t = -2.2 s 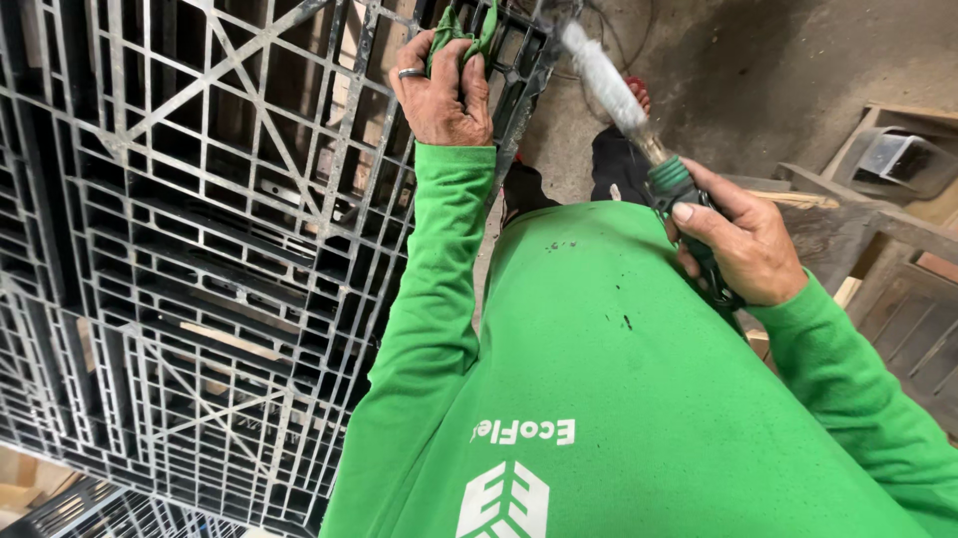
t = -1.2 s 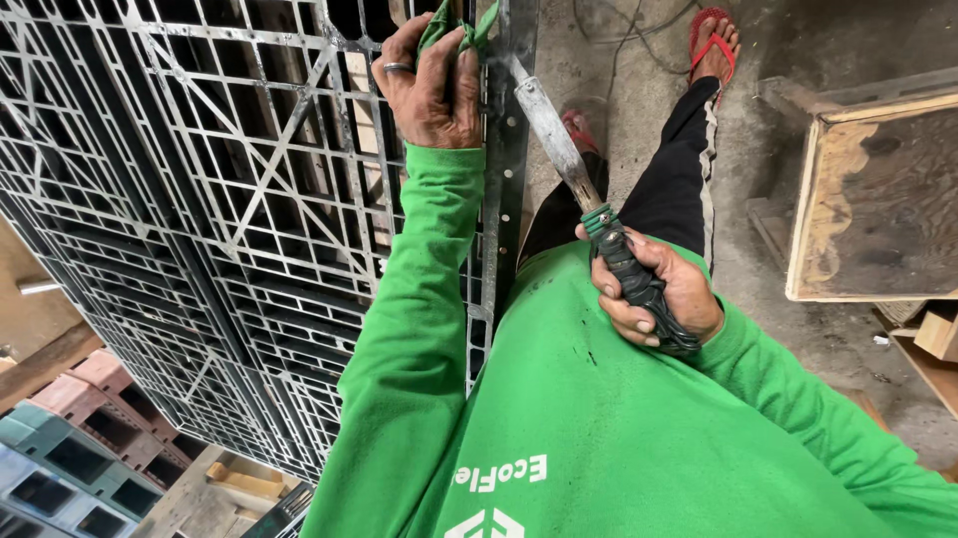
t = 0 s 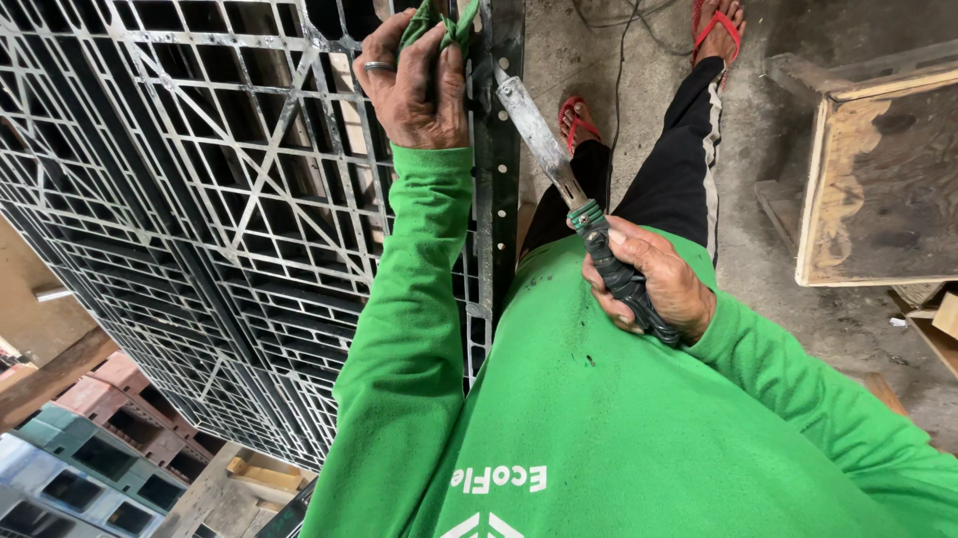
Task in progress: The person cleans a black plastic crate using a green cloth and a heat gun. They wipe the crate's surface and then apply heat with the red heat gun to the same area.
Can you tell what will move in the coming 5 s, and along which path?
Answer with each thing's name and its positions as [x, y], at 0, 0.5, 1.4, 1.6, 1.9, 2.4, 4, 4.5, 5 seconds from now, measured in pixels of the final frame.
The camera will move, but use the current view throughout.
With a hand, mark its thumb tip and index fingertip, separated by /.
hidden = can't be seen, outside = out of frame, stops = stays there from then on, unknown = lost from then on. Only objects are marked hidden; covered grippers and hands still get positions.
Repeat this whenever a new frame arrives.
soldering iron with green taped handle: [581, 209] [625, 182] [659, 95] [704, 42] [754, 15] [766, 25] outside outside outside
green cloth: [440, 24] [418, 27] [481, 4] outside outside outside hidden hidden hidden
left hand: [456, 50]/[443, 27] [431, 46]/[417, 23] [433, 33]/[411, 14] [452, 16]/outside [558, 3]/outside outside unknown
right hand: [618, 233]/[577, 229] [652, 221]/[628, 185] [710, 128]/[688, 77] [745, 93]/[721, 41] [789, 68]/[769, 11] [793, 90]/[771, 28] [820, 83]/outside [875, 104]/outside outside

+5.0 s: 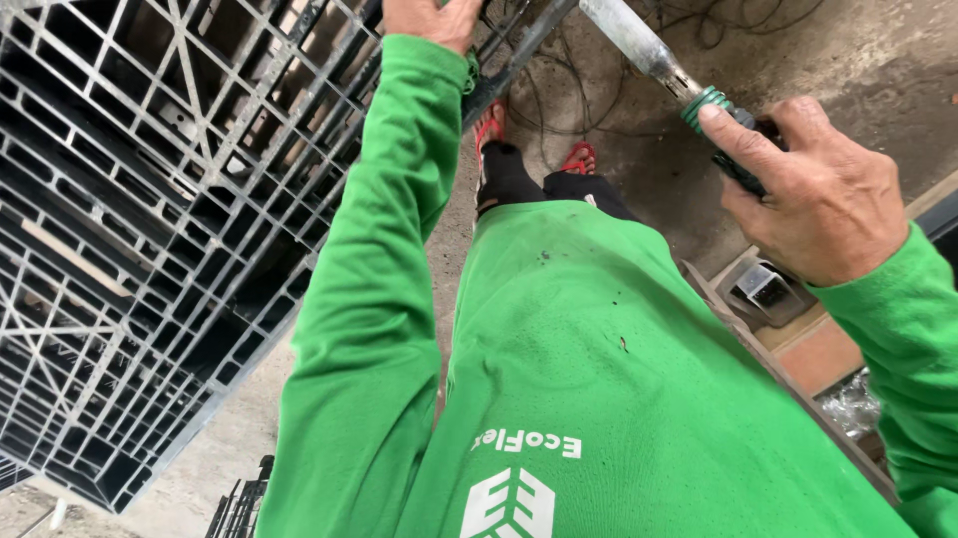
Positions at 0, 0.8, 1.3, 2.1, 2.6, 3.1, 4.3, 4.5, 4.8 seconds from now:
soldering iron with green taped handle: [699, 100] [765, 103] [702, 37] outside outside outside outside outside outside
green cloth: hidden [422, 61] [477, 160] [459, 58] [453, 68] [459, 61] [462, 67] stops
right hand: [728, 181]/[705, 110] [722, 149]/[738, 106] [709, 60]/[726, 25] outside outside outside outside outside outside

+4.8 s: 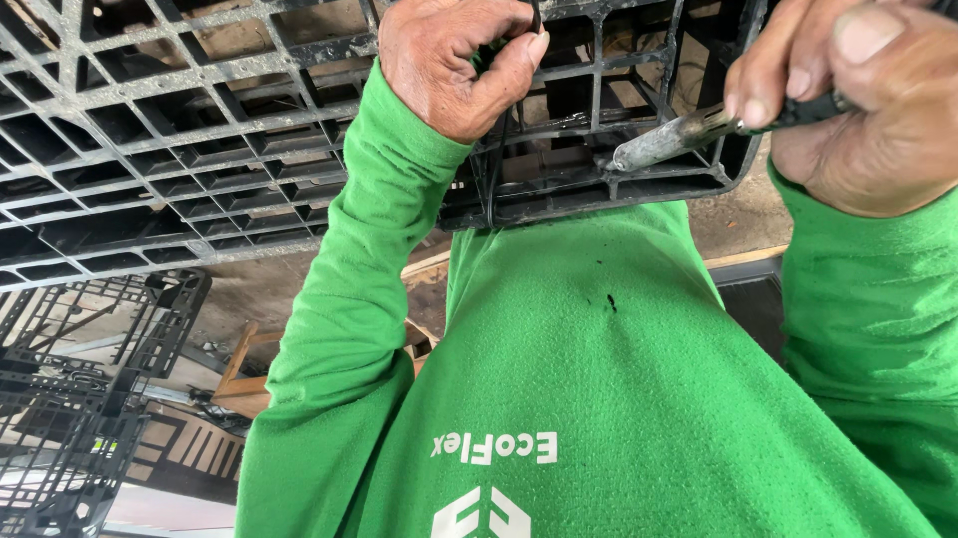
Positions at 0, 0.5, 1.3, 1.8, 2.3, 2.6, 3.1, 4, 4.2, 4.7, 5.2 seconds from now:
soldering iron with green taped handle: [724, 120] [775, 112] [751, 116] [752, 119] [749, 134] [750, 145] [789, 315] [637, 306] [627, 298] [639, 306] [654, 286]
green cloth: [481, 60] [478, 62] [478, 66] [472, 66] [435, 143] [413, 189] [544, 322] [470, 241] [495, 253] [480, 206] [513, 70]
right hand: [841, 63]/[814, 108] [867, 60]/[835, 97] [846, 69]/[823, 90] [837, 80]/[821, 91] [829, 111]/[818, 108] [827, 140]/[822, 128] [830, 397]/[865, 373] [623, 364]/[640, 361] [607, 361]/[617, 357] [596, 360]/[618, 369] [615, 350]/[646, 353]

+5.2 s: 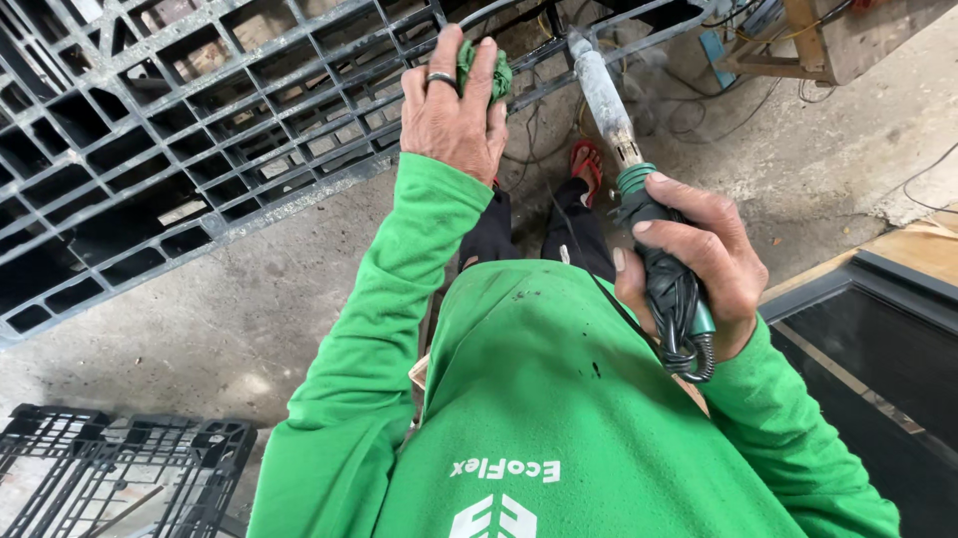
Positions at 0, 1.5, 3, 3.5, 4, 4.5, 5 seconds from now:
soldering iron with green taped handle: [633, 169] [652, 166] [598, 22] [597, 17] [577, 34] [575, 17] [572, 29]
green cloth: [484, 70] [458, 107] [363, 87] [365, 88] [360, 92] [355, 97] [352, 97]
left hand: [492, 109]/[488, 42] [459, 118]/[450, 97] [366, 80]/[339, 71] [370, 81]/[344, 74] [363, 83]/[338, 76] [359, 89]/[335, 82] [357, 89]/[335, 82]
right hand: [621, 250]/[645, 229] [673, 240]/[708, 212] [638, 96]/[659, 59] [636, 89]/[654, 53] [616, 108]/[624, 77] [611, 97]/[622, 64] [610, 102]/[621, 70]

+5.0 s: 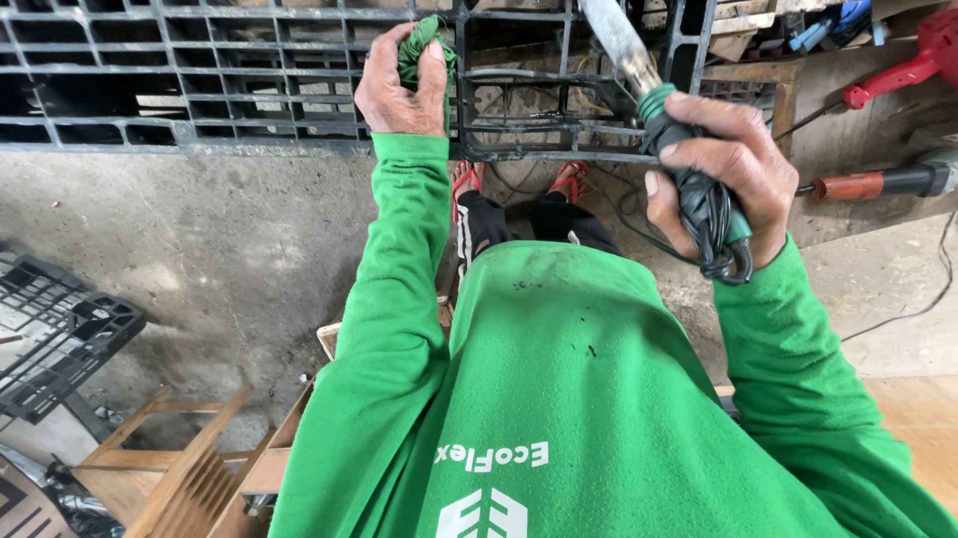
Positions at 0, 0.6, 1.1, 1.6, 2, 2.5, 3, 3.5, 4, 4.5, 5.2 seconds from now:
soldering iron with green taped handle: [654, 96] [631, 114] [635, 121] [610, 144] [607, 148] [757, 180] [742, 212] [786, 137] [779, 148] [752, 124] [737, 56]
green cloth: [425, 49] [427, 50] [432, 51] [426, 85] outside outside outside outside outside [405, 67] outside
left hand: [433, 45]/[416, 28] [434, 44]/[415, 26] [436, 46]/[417, 25] [429, 55]/[407, 17] outside outside outside outside outside [400, 42]/[406, 3] outside
right hand: [653, 171]/[677, 150] [624, 192]/[642, 177] [621, 198]/[642, 183] [585, 221]/[614, 207] [568, 225]/[598, 216] [711, 257]/[760, 255] [722, 288]/[754, 284] [832, 209]/[831, 190] [875, 203]/[832, 196] [839, 172]/[828, 157] [701, 174]/[722, 134]

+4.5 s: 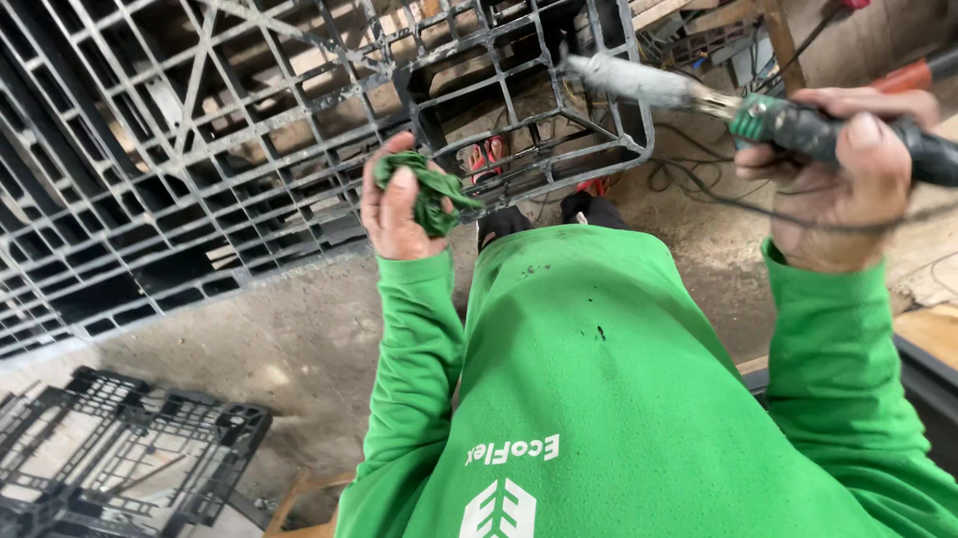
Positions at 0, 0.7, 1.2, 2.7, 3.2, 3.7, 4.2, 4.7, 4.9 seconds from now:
soldering iron with green taped handle: [742, 114] [697, 89] [572, 64] [846, 218] [783, 178] [520, 230] [515, 236] [593, 224] [744, 179]
green cloth: [424, 190] [364, 44] [364, 55] hidden hidden hidden hidden hidden hidden
left hand: [413, 174]/[407, 143] [370, 31]/outside [376, 42]/[341, 10] outside [309, 42]/[304, 37] [563, 331]/[589, 300] [543, 345]/[530, 288] [558, 347]/[542, 264] [658, 297]/[653, 210]
right hand: [848, 129]/[833, 115] [709, 192]/[712, 159] [585, 171]/[566, 138] [839, 288]/[889, 288] [734, 273]/[808, 247] [563, 307]/[560, 276] [548, 305]/[543, 247] [576, 283]/[573, 242] [702, 229]/[726, 189]

